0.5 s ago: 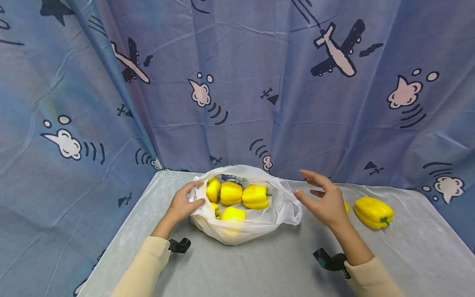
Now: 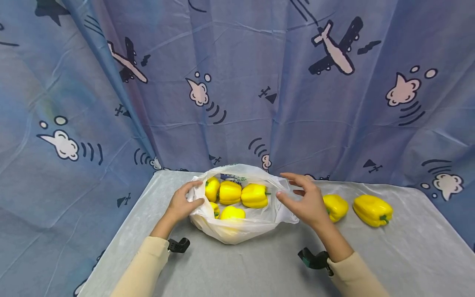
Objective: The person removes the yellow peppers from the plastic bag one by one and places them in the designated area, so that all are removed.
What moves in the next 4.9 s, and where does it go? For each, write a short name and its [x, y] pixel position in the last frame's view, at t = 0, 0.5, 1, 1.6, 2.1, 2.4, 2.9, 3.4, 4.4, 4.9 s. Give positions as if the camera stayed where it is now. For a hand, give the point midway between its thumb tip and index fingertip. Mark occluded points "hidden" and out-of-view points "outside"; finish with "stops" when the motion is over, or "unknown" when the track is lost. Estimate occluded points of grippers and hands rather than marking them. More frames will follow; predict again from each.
right hand: [287, 185] [274, 187] [260, 190] [245, 196] [238, 202] [236, 205] [235, 208] [235, 210] [237, 206] [241, 203]

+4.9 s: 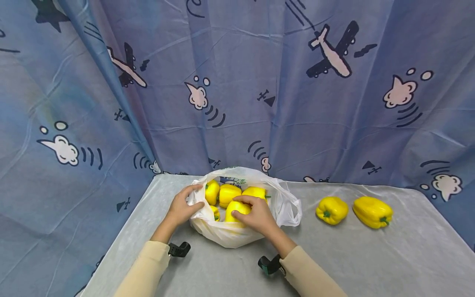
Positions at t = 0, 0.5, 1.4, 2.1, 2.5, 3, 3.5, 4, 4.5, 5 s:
yellow bell pepper: [237, 214] [242, 210] [252, 204] [266, 205] [277, 207] [289, 208] [301, 209] [316, 210] [331, 213] [347, 220]
right hand: [241, 206] [246, 199] [257, 193] [273, 193] [284, 194] [298, 196] [309, 196] [325, 197] [341, 200] [356, 206]

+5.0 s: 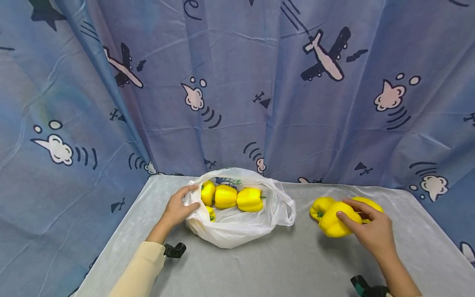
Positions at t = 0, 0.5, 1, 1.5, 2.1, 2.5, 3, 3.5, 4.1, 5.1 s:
yellow bell pepper: [339, 219] [347, 227] stops
right hand: [348, 205] [355, 212] [355, 214] [354, 215] [355, 214] [356, 214] [359, 211] [352, 204] [345, 198] [320, 185]

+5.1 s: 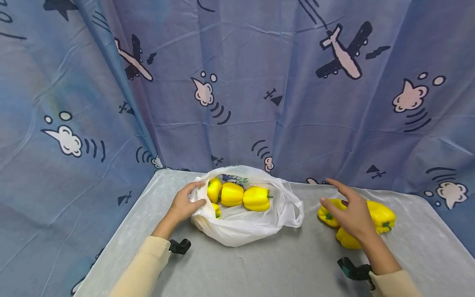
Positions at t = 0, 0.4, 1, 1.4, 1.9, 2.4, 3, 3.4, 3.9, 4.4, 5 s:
right hand: [331, 188] [319, 184] [300, 180] [290, 179] [275, 184] [262, 189] [254, 195] [254, 196] [257, 197] stops

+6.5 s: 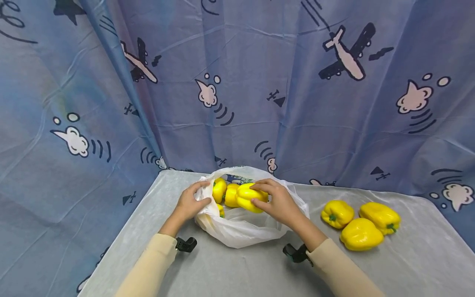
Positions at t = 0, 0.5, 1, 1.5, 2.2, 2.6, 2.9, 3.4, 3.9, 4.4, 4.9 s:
yellow bell pepper: [253, 197] [259, 196] [274, 192] [291, 183] [308, 175] [308, 176] [308, 178] [308, 183] [309, 188] [311, 193] [311, 196]
right hand: [259, 194] [267, 193] [281, 189] [300, 180] [316, 172] [316, 171] [316, 173] [315, 178] [315, 183] [316, 188] [317, 192]

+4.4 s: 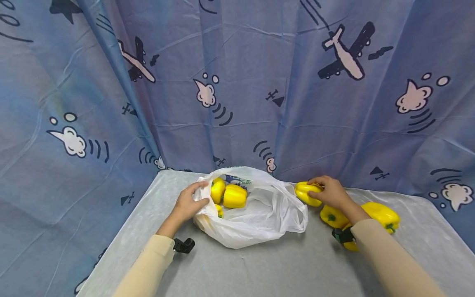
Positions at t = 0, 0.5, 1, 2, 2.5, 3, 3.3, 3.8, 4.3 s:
right hand: [315, 188] [316, 192] [313, 193] [316, 189] [316, 186] [318, 184] [312, 184] [297, 183] [275, 183]

